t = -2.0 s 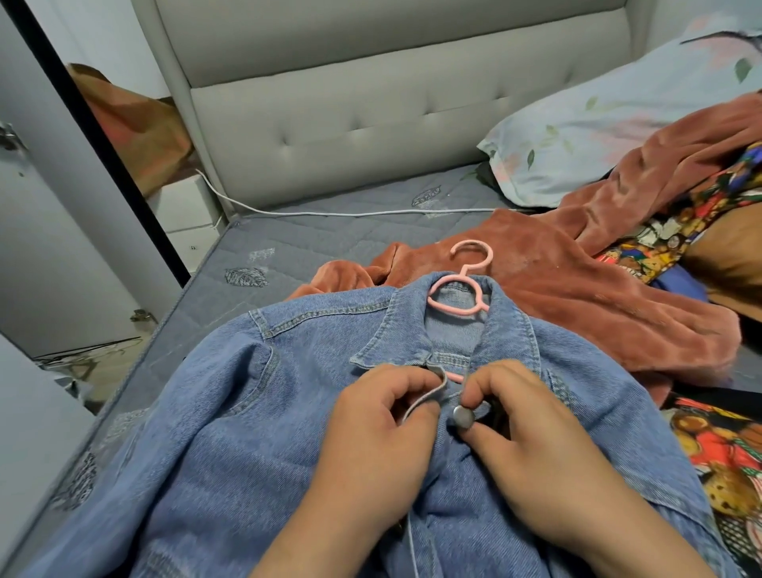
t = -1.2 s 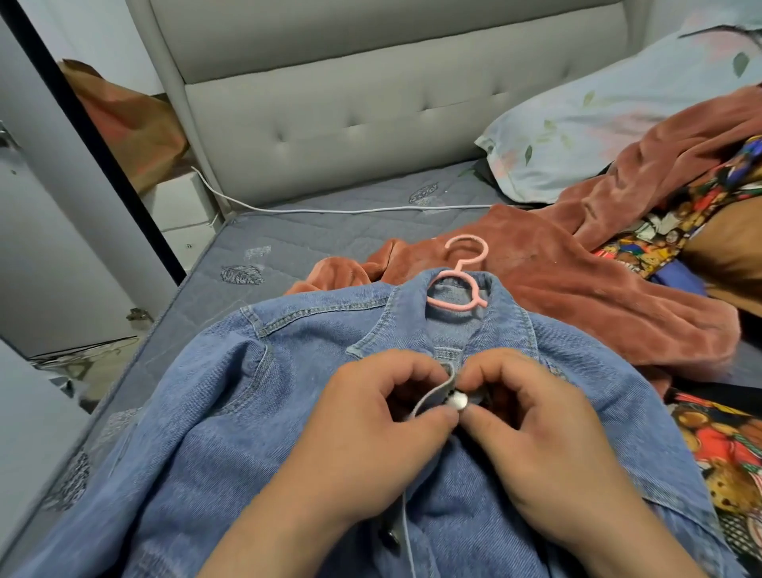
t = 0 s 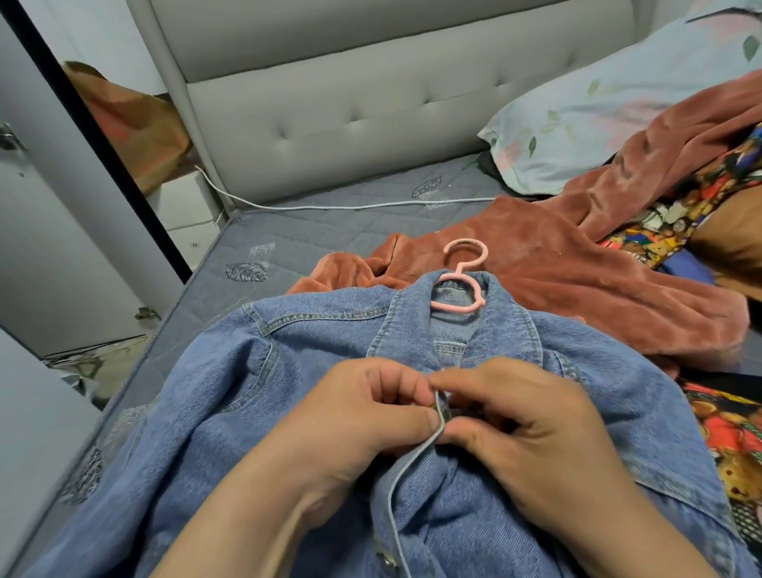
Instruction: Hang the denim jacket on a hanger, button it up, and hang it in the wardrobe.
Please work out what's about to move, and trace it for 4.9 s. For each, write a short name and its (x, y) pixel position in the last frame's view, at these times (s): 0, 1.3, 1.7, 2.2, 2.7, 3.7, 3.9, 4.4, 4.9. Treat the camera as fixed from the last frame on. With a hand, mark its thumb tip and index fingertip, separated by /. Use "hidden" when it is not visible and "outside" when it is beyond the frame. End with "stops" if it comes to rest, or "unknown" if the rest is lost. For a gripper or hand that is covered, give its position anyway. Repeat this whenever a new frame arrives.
left hand: (450, 435)/(446, 417) (473, 414)/(475, 382) (470, 380)/(449, 396) (457, 393)/(469, 383) (452, 376)/(472, 378) (473, 405)/(465, 370) (484, 427)/(478, 383) (467, 402)/(453, 378) (446, 409)/(452, 400)
right hand: (431, 427)/(420, 366) (480, 387)/(485, 410) (480, 380)/(471, 384) (469, 394)/(453, 389) (479, 387)/(462, 386) (473, 376)/(469, 366) (460, 384)/(467, 363) (456, 408)/(470, 369) (469, 398)/(457, 389)

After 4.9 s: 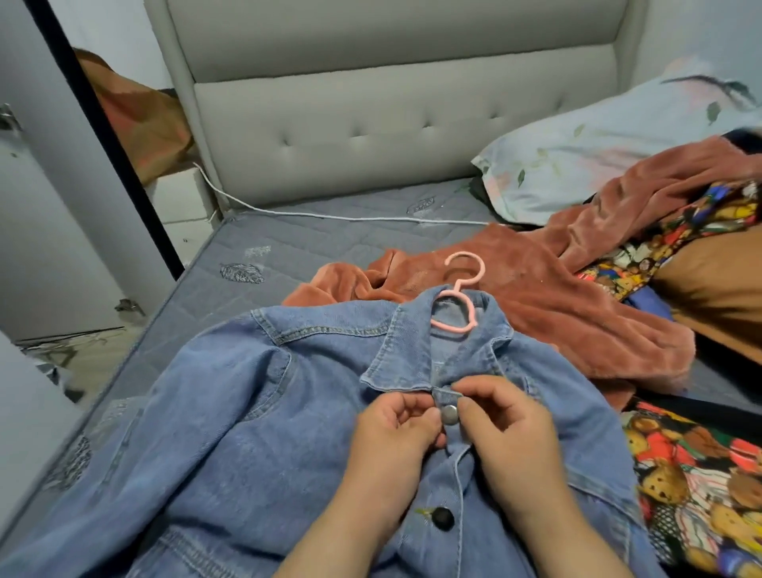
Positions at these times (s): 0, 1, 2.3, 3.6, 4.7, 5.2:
blue denim jacket: (371, 459) (363, 413) hidden hidden hidden hidden
left hand: (437, 414)/(443, 406) (393, 307)/(375, 285) unknown
right hand: (458, 404)/(449, 395) (470, 328)/(458, 331) unknown

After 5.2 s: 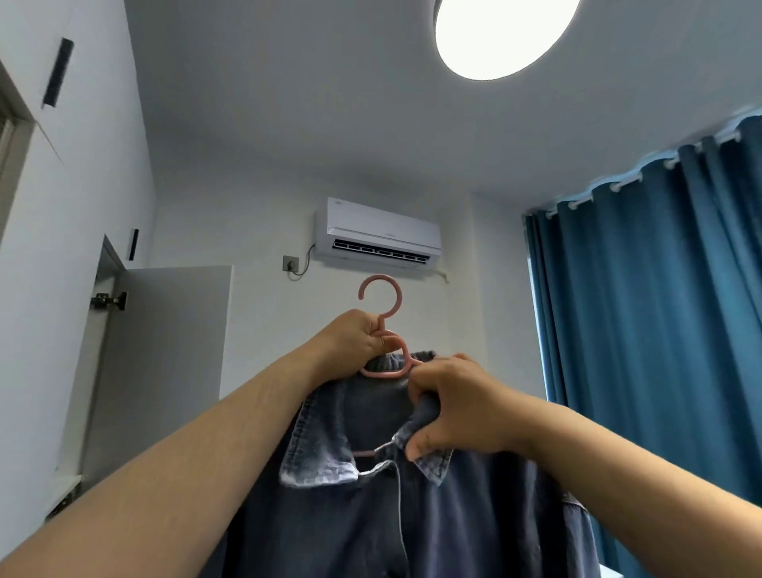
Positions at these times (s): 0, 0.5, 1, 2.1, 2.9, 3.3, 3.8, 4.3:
blue denim jacket: (393, 507) (384, 504) (401, 515) (426, 518) (430, 548) (432, 548) (286, 552) outside
pink plastic hanger: (385, 374) (393, 383) (404, 380) (415, 400) (411, 414) (413, 431) (284, 443) (196, 529)
left hand: (402, 336)/(382, 353) (410, 343)/(396, 358) (420, 342)/(403, 355) (418, 430)/(395, 444) (396, 387)/(389, 394) (401, 401)/(395, 412) (257, 430)/(259, 433) (169, 530)/(171, 520)
right hand: (405, 451)/(429, 415) (416, 520)/(430, 473) (419, 392)/(429, 363) (428, 392)/(440, 401) (454, 397)/(443, 401) (431, 394)/(433, 414) (310, 428)/(318, 438) (223, 516)/(245, 526)

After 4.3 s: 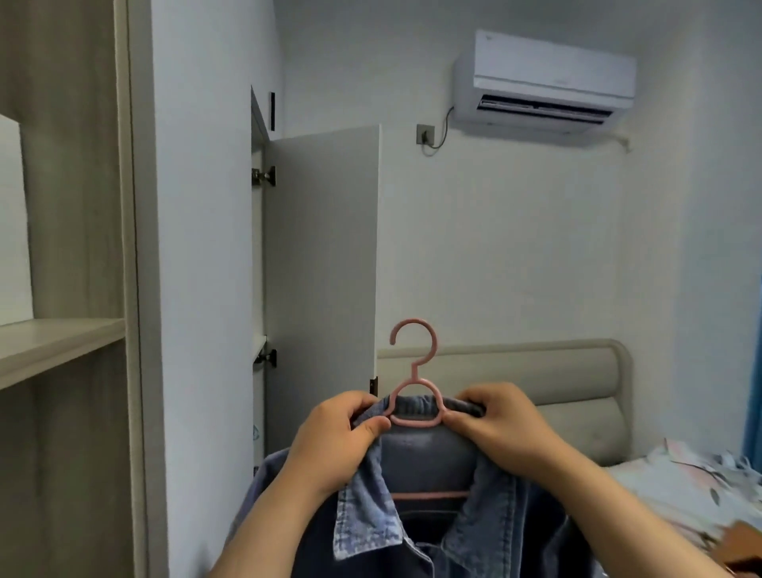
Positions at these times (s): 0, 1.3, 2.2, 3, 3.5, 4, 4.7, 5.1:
blue denim jacket: (423, 524) (323, 440) (301, 436) (288, 427) (275, 452) (296, 485) hidden hidden
pink plastic hanger: (416, 422) (322, 412) (290, 417) (290, 422) (276, 440) (286, 454) hidden hidden
blue plastic hanger: hidden (225, 421) (225, 421) (213, 426) (190, 428) (190, 428) hidden hidden
pink plastic hanger: hidden (251, 425) (185, 453) (177, 454) stops
left hand: (385, 417)/(387, 407) (305, 410)/(309, 410) (229, 409)/(229, 419) (227, 412)/(224, 416) (222, 427)/(221, 421) (231, 433)/(229, 429) unknown
right hand: (442, 413)/(476, 431) (332, 408)/(338, 409) (296, 419)/(299, 417) (292, 426)/(298, 425) (285, 445)/(284, 439) (294, 455)/(292, 449) unknown

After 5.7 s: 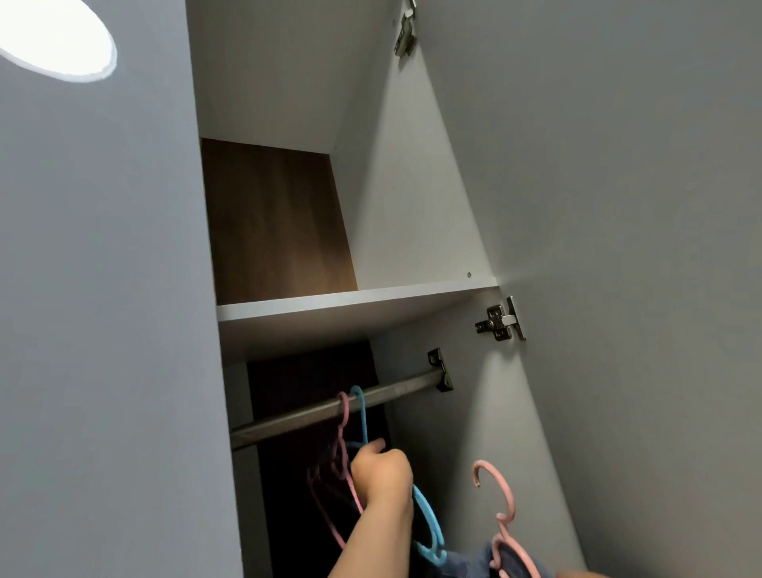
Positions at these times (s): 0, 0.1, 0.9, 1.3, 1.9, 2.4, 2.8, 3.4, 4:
blue denim jacket: hidden hidden hidden hidden (470, 475) (467, 469) (452, 492) (466, 523) outside
pink plastic hanger: hidden hidden hidden hidden (418, 397) (415, 416) (418, 446) (422, 445) (428, 439)
pink plastic hanger: (324, 487) (318, 488) (249, 492) stops

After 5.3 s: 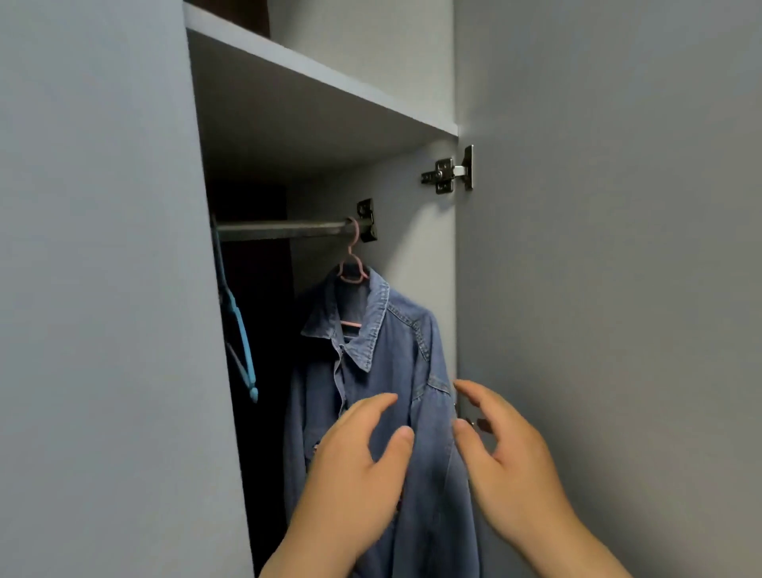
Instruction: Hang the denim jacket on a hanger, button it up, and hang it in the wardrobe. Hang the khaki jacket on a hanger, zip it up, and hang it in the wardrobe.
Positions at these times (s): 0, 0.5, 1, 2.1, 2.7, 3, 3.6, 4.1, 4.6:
left hand: (408, 422)/(404, 386) (462, 380)/(462, 379) (566, 437)/(589, 430) unknown
right hand: (451, 421)/(442, 382) (478, 413)/(487, 381) (675, 448)/(671, 409) unknown

